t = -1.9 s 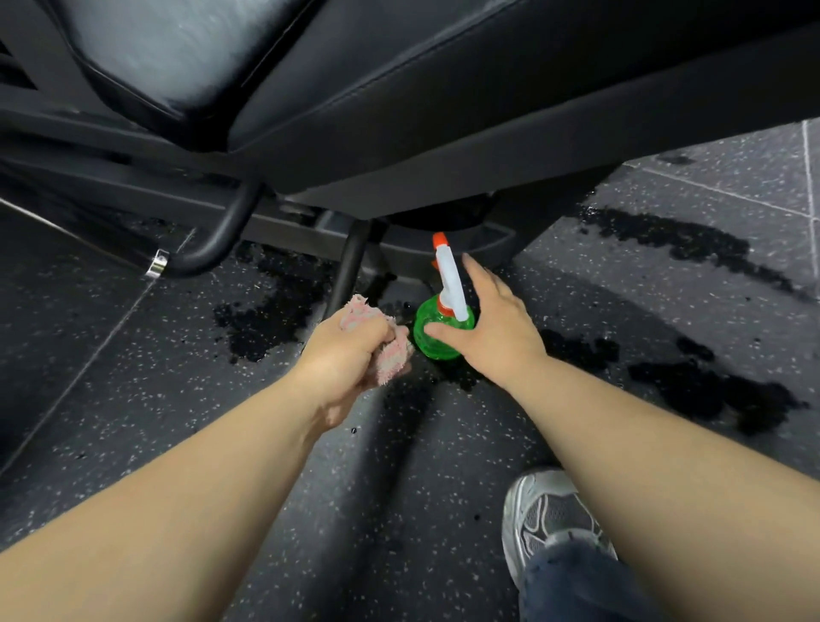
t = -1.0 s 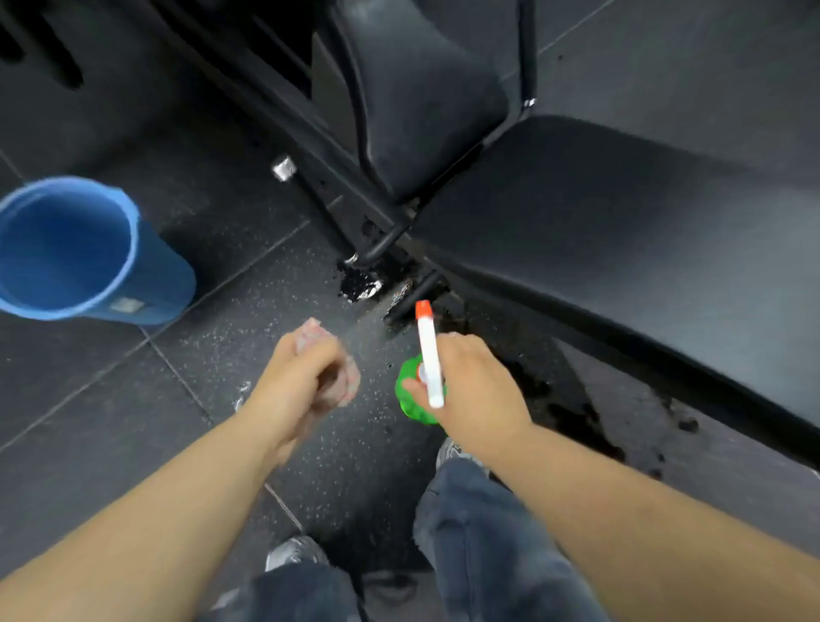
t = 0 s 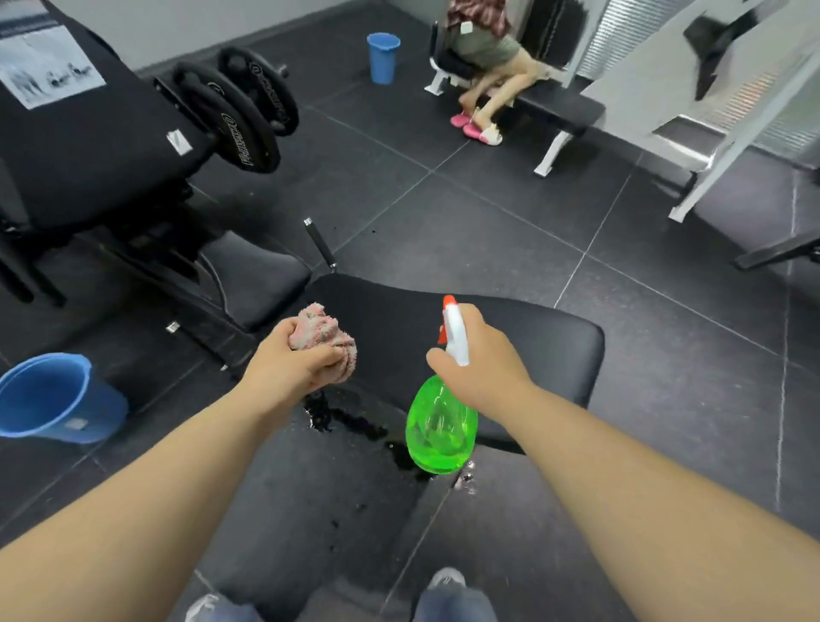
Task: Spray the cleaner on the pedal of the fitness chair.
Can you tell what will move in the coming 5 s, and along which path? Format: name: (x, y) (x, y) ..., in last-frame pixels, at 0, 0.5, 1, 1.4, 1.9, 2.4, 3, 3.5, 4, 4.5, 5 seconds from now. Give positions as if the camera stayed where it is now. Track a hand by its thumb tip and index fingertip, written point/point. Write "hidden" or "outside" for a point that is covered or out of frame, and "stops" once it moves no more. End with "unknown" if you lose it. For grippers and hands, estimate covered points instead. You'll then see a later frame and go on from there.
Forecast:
green spray bottle: (443, 413) (643, 557) (771, 480) (799, 489) (782, 454) (704, 258) (516, 208) (402, 283) (395, 289) (367, 271) (374, 272)
pink cleaning cloth: (323, 339) (439, 443) (596, 437) (643, 509) (683, 482) (643, 282) (462, 231) (388, 301) (368, 310) (361, 288) (363, 285)
left hand: (346, 357)/(329, 329) (452, 471)/(437, 432) (616, 454)/(589, 427) (654, 540)/(637, 482) (698, 508)/(671, 456) (652, 294)/(631, 265) (471, 235)/(453, 223) (391, 303)/(386, 297) (371, 312)/(368, 307) (367, 291)/(358, 283) (367, 284)/(355, 282)
right hand: (435, 347)/(445, 324) (597, 469)/(603, 469) (706, 434)/(711, 432) (735, 459)/(724, 450) (736, 413)/(725, 408) (668, 240)/(660, 239) (487, 205)/(482, 205) (378, 285)/(373, 288) (371, 293)/(374, 290) (344, 261)/(339, 261) (353, 264)/(354, 264)

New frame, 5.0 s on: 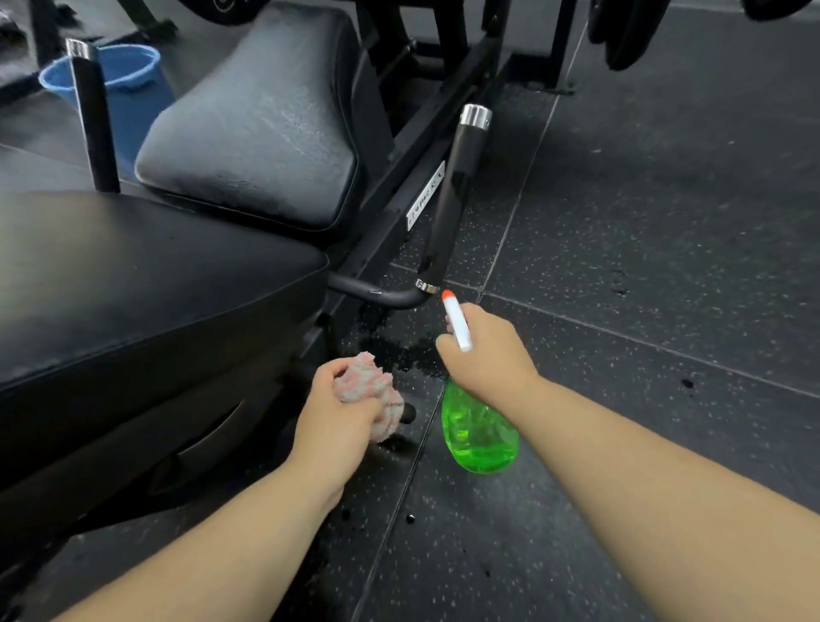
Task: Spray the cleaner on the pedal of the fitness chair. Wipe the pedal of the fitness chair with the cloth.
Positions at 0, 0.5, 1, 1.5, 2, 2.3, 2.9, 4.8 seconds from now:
green spray bottle: (475, 417) (488, 430) stops
pink cleaning cloth: (372, 391) (417, 382) (462, 197) (442, 180) (452, 167) (458, 210) (441, 79) (466, 182)
left hand: (384, 404)/(370, 361) (430, 402)/(412, 367) (445, 230)/(459, 185) (402, 306)/(404, 276) (396, 295)/(411, 281) (394, 295)/(413, 281) (424, 271)/(424, 244) (415, 279)/(413, 267)
right hand: (451, 331)/(456, 336) (502, 458)/(498, 407) (463, 184)/(461, 171) (455, 194)/(438, 186) (459, 189)/(440, 184) (472, 231)/(447, 219) (447, 86)/(434, 83) (470, 159)/(456, 166)

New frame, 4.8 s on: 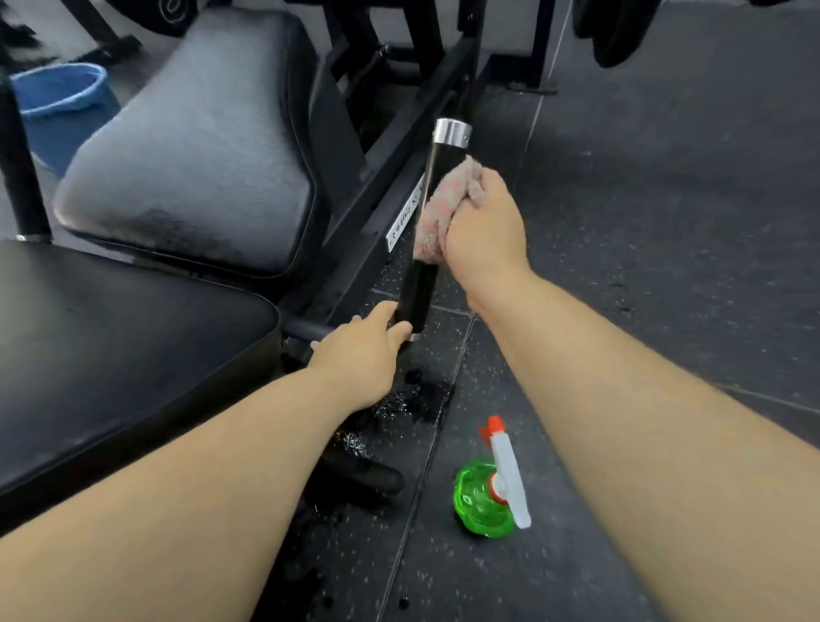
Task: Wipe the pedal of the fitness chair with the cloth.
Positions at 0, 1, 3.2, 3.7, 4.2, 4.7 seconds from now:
pink cleaning cloth: (445, 209) (427, 188) (342, 354) (328, 343) (366, 311) (341, 356)
left hand: (393, 323)/(391, 306) (449, 218)/(457, 192) (336, 314)/(348, 315) (293, 297)/(323, 300) (364, 332)/(389, 323) (306, 346)/(314, 320)
right hand: (448, 183)/(432, 191) (490, 241)/(480, 233) (408, 297)/(419, 282) stops

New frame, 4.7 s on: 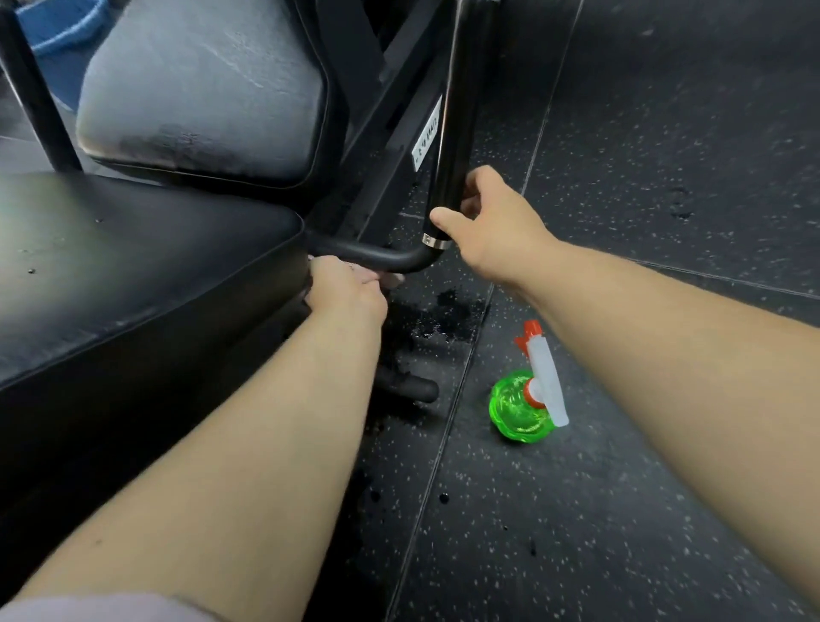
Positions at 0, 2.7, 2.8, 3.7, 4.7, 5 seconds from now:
pink cleaning cloth: (372, 274) (335, 362) (357, 372) (386, 354) (417, 407) (435, 400)
left hand: (336, 265)/(342, 239) (312, 359)/(352, 346) (325, 360)/(363, 345) (356, 375)/(359, 342) (317, 390)/(312, 322) (318, 386)/(313, 322)

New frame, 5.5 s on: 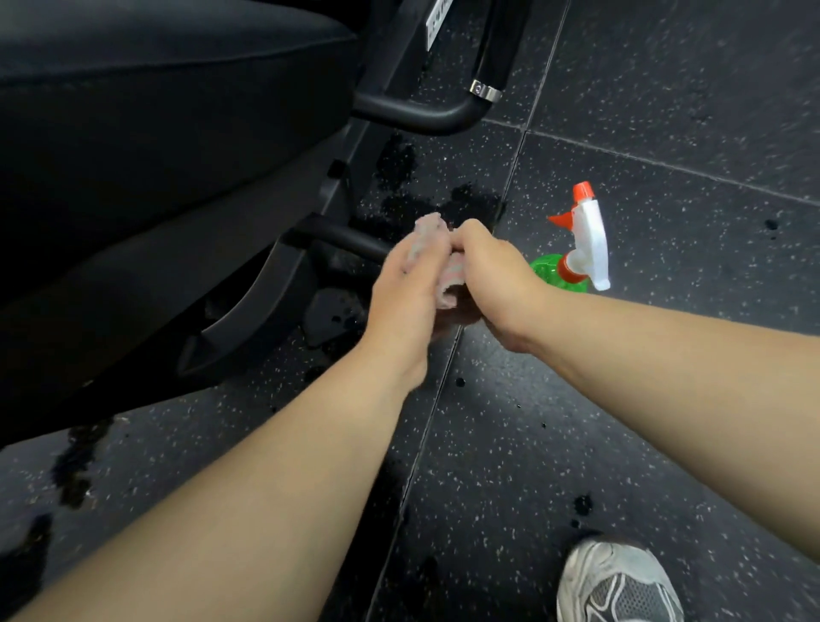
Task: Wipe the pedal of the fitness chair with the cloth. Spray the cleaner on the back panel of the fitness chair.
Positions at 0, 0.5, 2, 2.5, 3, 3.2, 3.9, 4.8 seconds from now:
green spray bottle: (566, 269) (566, 269) hidden hidden hidden hidden outside outside
pink cleaning cloth: (439, 257) (352, 238) outside outside outside outside outside outside
left hand: (444, 234)/(460, 236) (363, 229)/(373, 228) outside outside outside outside outside outside
right hand: (451, 235)/(422, 271) (459, 260)/(452, 281) outside unknown

